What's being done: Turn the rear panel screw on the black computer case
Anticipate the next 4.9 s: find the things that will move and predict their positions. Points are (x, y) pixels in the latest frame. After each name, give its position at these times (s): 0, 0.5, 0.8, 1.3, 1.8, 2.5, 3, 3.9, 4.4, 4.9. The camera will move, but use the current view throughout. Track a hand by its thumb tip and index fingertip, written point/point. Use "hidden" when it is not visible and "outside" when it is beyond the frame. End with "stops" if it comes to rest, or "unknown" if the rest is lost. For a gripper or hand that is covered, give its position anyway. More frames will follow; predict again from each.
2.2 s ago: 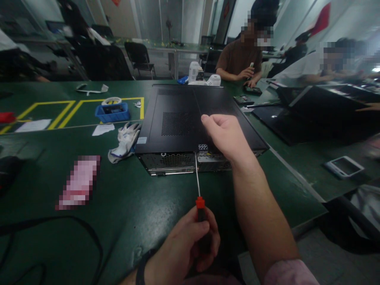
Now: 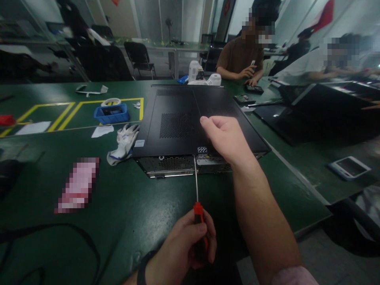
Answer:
left hand: (208, 220)/(211, 231) (216, 226)/(212, 232) (214, 222)/(209, 230) (215, 238)/(214, 233) (220, 241)/(217, 238) (214, 244)/(220, 234) (221, 244)/(217, 243) (218, 239)/(212, 235) (210, 234)/(217, 232) (216, 232)/(212, 235)

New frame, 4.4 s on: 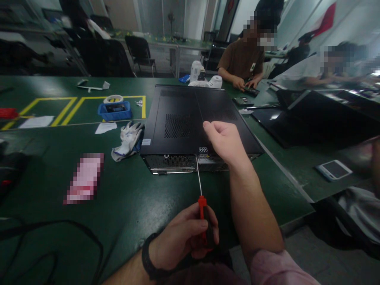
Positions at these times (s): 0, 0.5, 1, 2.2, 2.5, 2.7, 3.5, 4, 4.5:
left hand: (209, 222)/(214, 221) (214, 220)/(210, 224) (209, 225)/(211, 222) (219, 233)/(213, 223) (216, 228)/(209, 226) (216, 226)/(209, 224) (217, 227)/(212, 224) (213, 221)/(213, 221) (218, 234)/(216, 221)

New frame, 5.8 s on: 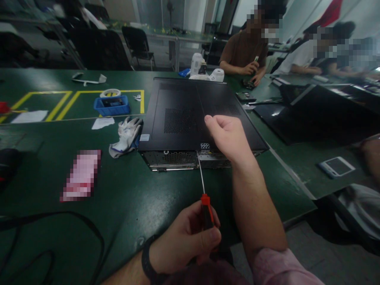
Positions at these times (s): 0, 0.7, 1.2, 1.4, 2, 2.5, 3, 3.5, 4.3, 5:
left hand: (222, 232)/(216, 226) (218, 221)/(215, 222) (221, 230)/(220, 222) (223, 232)/(216, 225) (216, 225)/(221, 221) (221, 226)/(213, 225) (214, 220)/(218, 221) (215, 223)/(214, 222) (219, 230)/(217, 222) (213, 227)/(223, 221)

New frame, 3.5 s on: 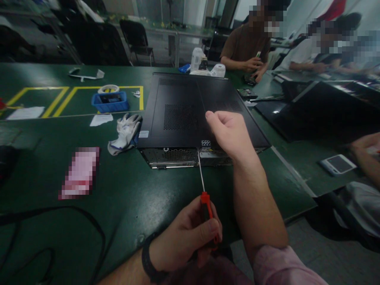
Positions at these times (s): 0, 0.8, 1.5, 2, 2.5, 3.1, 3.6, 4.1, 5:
left hand: (216, 221)/(215, 220) (221, 229)/(218, 221) (215, 225)/(224, 220) (220, 227)/(219, 223) (220, 222)/(217, 224) (221, 226)/(218, 223) (218, 219)/(220, 218) (223, 228)/(220, 223) (219, 228)/(221, 218)

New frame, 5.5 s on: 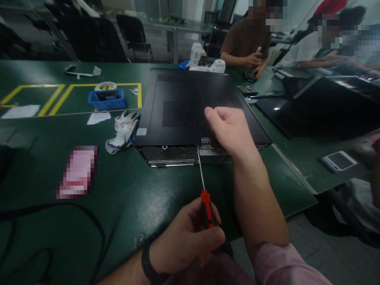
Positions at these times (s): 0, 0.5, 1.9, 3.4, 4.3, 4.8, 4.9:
left hand: (228, 235)/(216, 221) (220, 220)/(219, 219) (217, 212)/(212, 217) (220, 223)/(220, 216) (218, 218)/(219, 219) (222, 221)/(217, 221) (221, 219)/(216, 219)

